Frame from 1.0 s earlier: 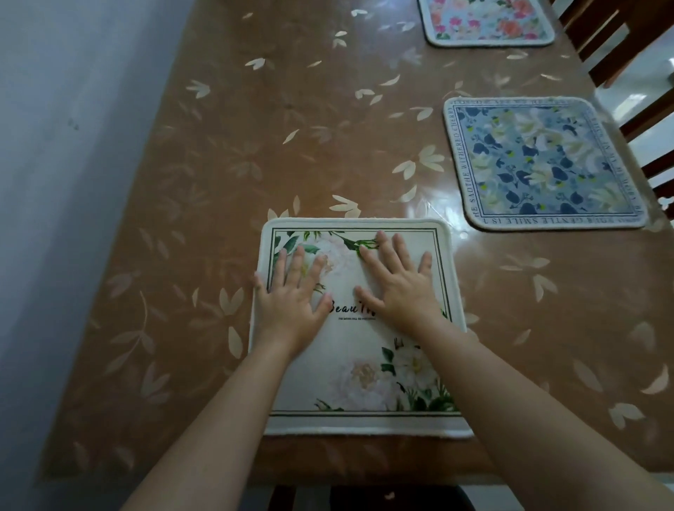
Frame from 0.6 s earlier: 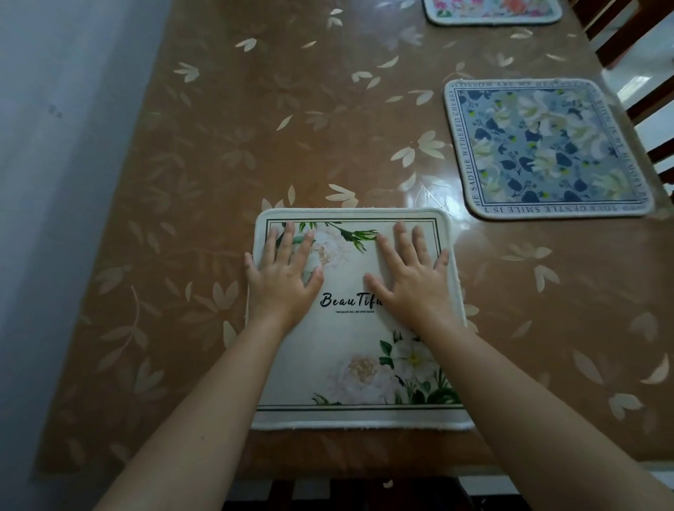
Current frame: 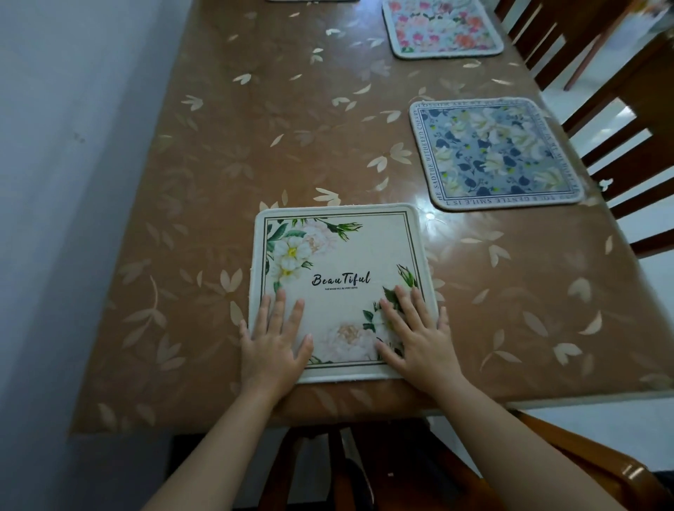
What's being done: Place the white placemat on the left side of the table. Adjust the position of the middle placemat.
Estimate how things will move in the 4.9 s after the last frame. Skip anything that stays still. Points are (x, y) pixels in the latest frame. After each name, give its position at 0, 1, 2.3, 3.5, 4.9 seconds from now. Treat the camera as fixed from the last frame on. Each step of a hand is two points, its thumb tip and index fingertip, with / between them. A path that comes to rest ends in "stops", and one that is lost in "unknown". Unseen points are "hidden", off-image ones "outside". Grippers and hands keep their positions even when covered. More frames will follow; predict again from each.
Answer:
white floral placemat with 'Beautiful' lettering: (341, 288) (347, 266) stops
left hand: (308, 333)/(298, 296) (548, 377)/(519, 339) outside outside (602, 9)/outside
right hand: (377, 339)/(384, 296) (578, 373)/(581, 323) outside outside outside

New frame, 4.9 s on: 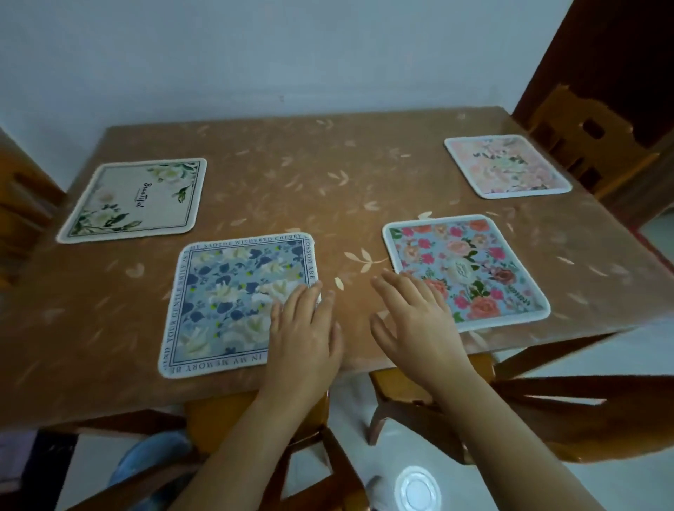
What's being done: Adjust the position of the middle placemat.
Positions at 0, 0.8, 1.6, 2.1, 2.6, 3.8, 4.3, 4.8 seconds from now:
left hand: (332, 330)/(328, 297) (407, 307)/(403, 278) (461, 334)/(450, 313) (463, 336)/(452, 315) (459, 335)/(460, 325) (452, 339)/(449, 322) (459, 330)/(443, 303) (433, 316)/(411, 293)
right hand: (371, 316)/(374, 280) (447, 294)/(449, 265) (496, 324)/(490, 298) (495, 333)/(491, 304) (501, 328)/(500, 308) (500, 331)/(495, 308) (504, 320)/(484, 296) (460, 314)/(449, 295)

